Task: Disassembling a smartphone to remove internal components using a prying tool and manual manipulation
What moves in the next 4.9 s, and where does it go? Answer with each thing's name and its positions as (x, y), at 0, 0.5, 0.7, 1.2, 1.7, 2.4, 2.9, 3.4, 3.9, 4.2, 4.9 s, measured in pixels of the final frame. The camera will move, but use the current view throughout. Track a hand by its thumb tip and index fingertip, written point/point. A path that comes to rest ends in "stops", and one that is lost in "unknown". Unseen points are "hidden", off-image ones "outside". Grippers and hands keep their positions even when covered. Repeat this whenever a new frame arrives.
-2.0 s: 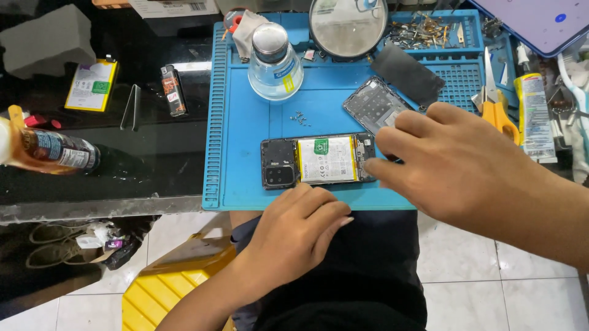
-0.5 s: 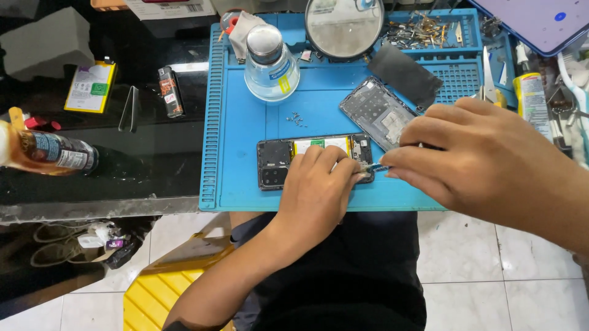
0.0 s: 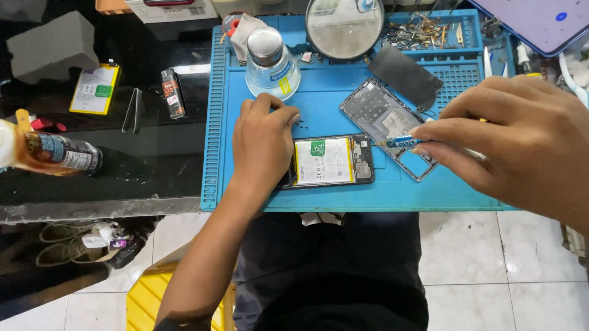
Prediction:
blue precision screwdriver: (421, 141) (426, 137) (424, 134) (409, 126) (399, 126) (385, 126) (412, 118) (413, 126) (434, 102) (447, 108) (486, 98)
left hand: (289, 116)/(295, 115) (291, 114)/(295, 109) (294, 116)/(293, 115) (261, 135)/(264, 135) (259, 136)/(258, 136) (260, 136)/(260, 136) (284, 149)/(284, 140) (279, 201)/(256, 132) (283, 200)/(265, 143) (283, 200)/(264, 145) (280, 197)/(264, 154)
right hand: (423, 154)/(423, 135) (424, 149)/(428, 131) (422, 146)/(426, 131) (409, 136)/(411, 122) (379, 127)/(429, 129) (393, 133)/(388, 119) (412, 129)/(416, 112) (409, 134)/(418, 116) (437, 103)/(438, 89) (448, 104)/(451, 96) (493, 97)/(492, 82)

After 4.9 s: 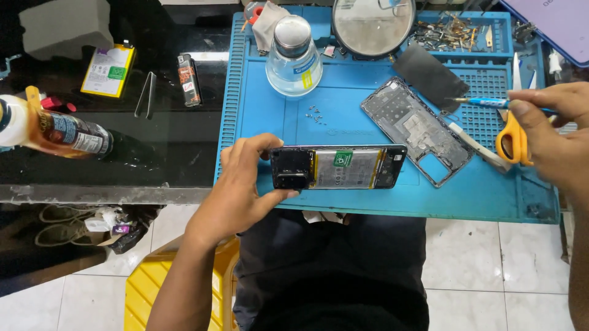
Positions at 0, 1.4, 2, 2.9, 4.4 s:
opened smartphone with exposed battery: (338, 167) (342, 168) (342, 168) (354, 183) (318, 134)
blue precision screwdriver: (511, 105) (504, 119) stops
left hand: (293, 192)/(280, 148) (294, 194)/(281, 146) (289, 187)/(281, 150) (357, 166)/(378, 156) (338, 132)/(272, 76)
right hand: (517, 105)/(518, 90) (401, 167)/(407, 132) (399, 170)/(400, 151) (413, 134)/(403, 108) (372, 180)/(359, 169)

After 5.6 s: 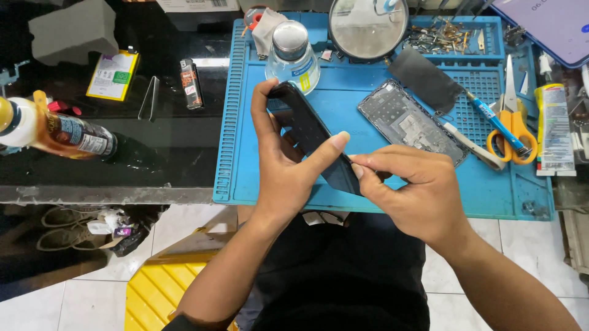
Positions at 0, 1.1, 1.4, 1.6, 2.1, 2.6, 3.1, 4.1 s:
opened smartphone with exposed battery: (315, 140) (332, 149) (335, 149) (333, 152) (342, 152) (346, 153) (355, 161) (369, 167)
left hand: (343, 137)/(280, 84) (344, 161)/(304, 91) (370, 168)/(309, 91) (371, 163)/(309, 93) (372, 169)/(321, 95) (380, 176)/(329, 98) (385, 182)/(359, 118) (352, 185)/(395, 120)
right hand: (357, 168)/(353, 160) (356, 144)/(353, 121) (360, 139)/(355, 128) (352, 143)/(344, 107) (363, 130)/(361, 114) (372, 116)/(368, 117) (395, 141)/(387, 126) (421, 165)/(416, 149)

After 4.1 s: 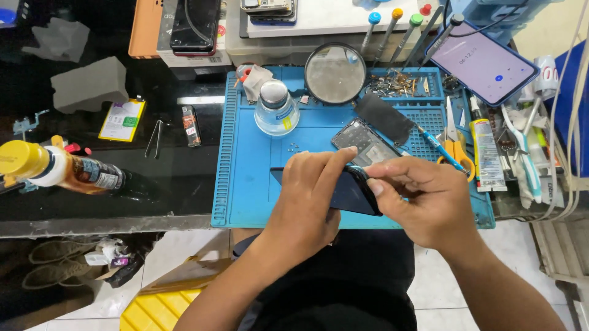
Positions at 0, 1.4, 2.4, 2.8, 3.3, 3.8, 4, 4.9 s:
opened smartphone with exposed battery: (336, 188) (311, 184) (307, 193) (310, 192) (310, 193) (308, 193) (309, 194) (300, 195)
left hand: (326, 204)/(351, 154) (259, 165)/(268, 160) (278, 178)/(267, 178) (289, 178)/(270, 177) (289, 179)/(270, 177) (288, 179)/(270, 178) (287, 180)/(268, 179) (271, 205)/(225, 160)
right hand: (374, 186)/(370, 173) (365, 182)/(357, 176) (370, 210)/(365, 198) (372, 206)/(366, 196) (371, 209)/(363, 199) (367, 208)/(360, 204) (368, 210)/(361, 204) (354, 221)/(360, 208)

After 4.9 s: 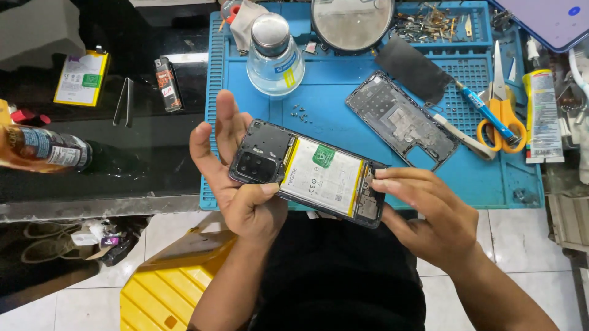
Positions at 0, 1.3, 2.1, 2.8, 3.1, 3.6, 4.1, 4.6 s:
opened smartphone with exposed battery: (309, 174) (320, 156) (318, 156) (335, 157) (329, 152) (322, 148) (318, 154) (320, 152)
left hand: (273, 187)/(208, 129) (321, 146)/(253, 103) (364, 181)/(253, 116) (384, 185)/(264, 120) (395, 184)/(277, 124) (390, 181)/(281, 118) (390, 180)/(281, 123) (386, 175)/(283, 120)
right hand: (376, 203)/(387, 188) (389, 190)/(370, 175) (397, 191)/(377, 176) (379, 183)/(368, 151) (364, 169)/(347, 145) (349, 167)/(329, 140) (332, 167)/(327, 151) (337, 164)/(324, 146)

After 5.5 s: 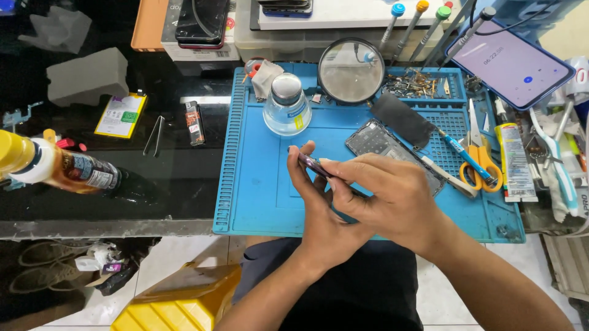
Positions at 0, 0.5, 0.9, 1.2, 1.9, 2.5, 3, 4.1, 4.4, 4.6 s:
opened smartphone with exposed battery: (327, 177) (329, 178) (327, 173) (330, 177) (336, 183) (327, 182) (328, 180) (347, 187) stops
left hand: (381, 206)/(297, 151) (381, 207)/(296, 149) (380, 208)/(309, 149) (375, 198)/(315, 158) (374, 203)/(286, 138) (364, 204)/(275, 133) (363, 210)/(285, 143) (327, 177)/(337, 163) (320, 174)/(337, 166) (358, 207)/(307, 140)
right hand: (333, 177)/(327, 168) (331, 178)/(334, 168) (336, 176)/(325, 162) (339, 183)/(347, 174) (320, 169)/(297, 137) (303, 155)/(282, 132) (325, 168)/(299, 140) (372, 191)/(353, 168) (375, 189)/(361, 174) (385, 191)/(358, 144)

